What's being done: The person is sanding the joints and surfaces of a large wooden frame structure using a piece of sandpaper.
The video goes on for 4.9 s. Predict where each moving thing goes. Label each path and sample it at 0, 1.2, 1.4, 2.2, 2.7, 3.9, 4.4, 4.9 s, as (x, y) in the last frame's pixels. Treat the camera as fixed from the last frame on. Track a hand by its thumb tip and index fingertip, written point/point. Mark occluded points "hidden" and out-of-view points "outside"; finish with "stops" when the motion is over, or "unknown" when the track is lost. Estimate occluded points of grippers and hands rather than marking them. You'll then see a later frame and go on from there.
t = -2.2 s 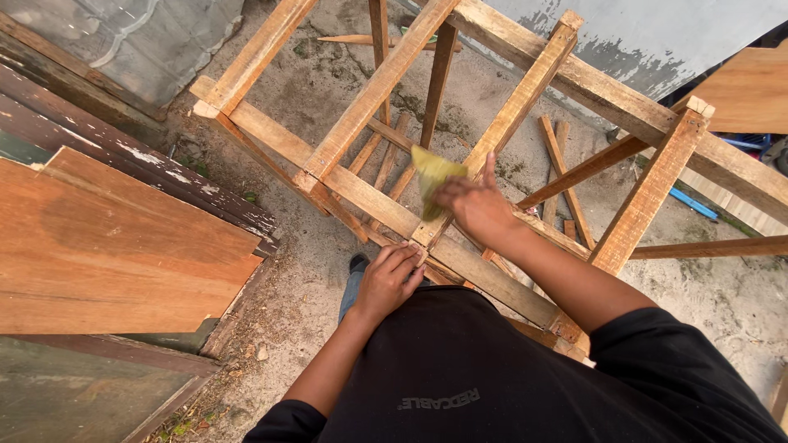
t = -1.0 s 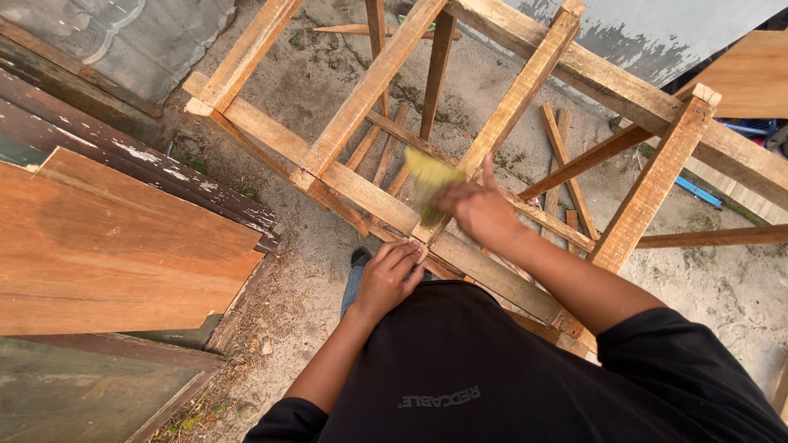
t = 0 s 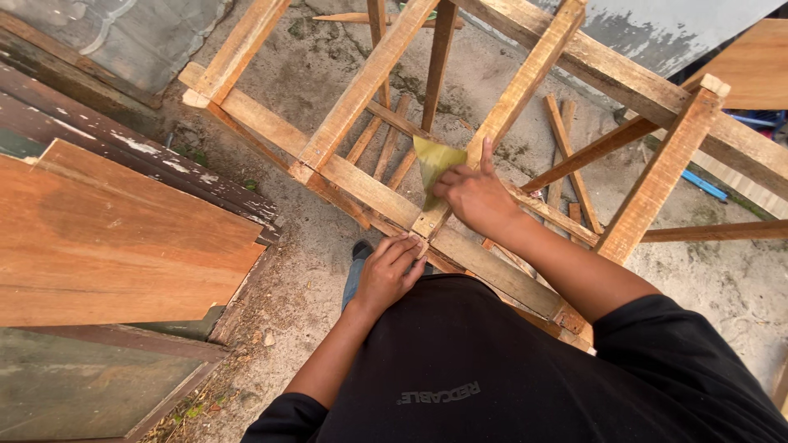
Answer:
yellow sandpaper sheet: (437, 166) (427, 187) (441, 168) (444, 179) (440, 190) (441, 183) (433, 191) (426, 211)
right hand: (455, 195)/(437, 192) (456, 203)/(432, 202) (465, 203)/(437, 198) (463, 213)/(434, 207) (462, 220)/(438, 211) (459, 217)/(433, 211) (458, 219)/(434, 211) (454, 227)/(431, 219)

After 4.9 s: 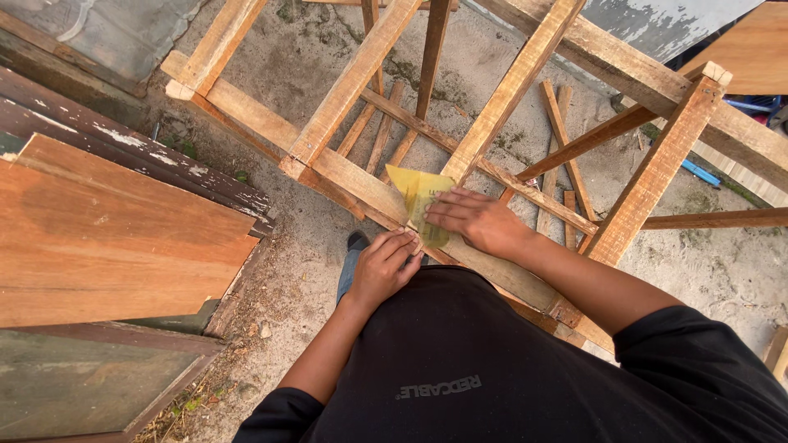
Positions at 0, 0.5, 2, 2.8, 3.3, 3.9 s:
yellow sandpaper sheet: (422, 199) (425, 198) (400, 197) (383, 206) (396, 201) (382, 205)
left hand: (419, 253)/(416, 242) (422, 256)/(418, 243) (329, 210)/(327, 198) (298, 220)/(304, 202) (305, 221)/(312, 200) (294, 211)/(301, 193)
right hand: (452, 214)/(427, 207) (459, 219)/(432, 211) (377, 230)/(375, 206) (360, 236)/(372, 208) (366, 230)/(377, 200) (355, 237)/(370, 208)

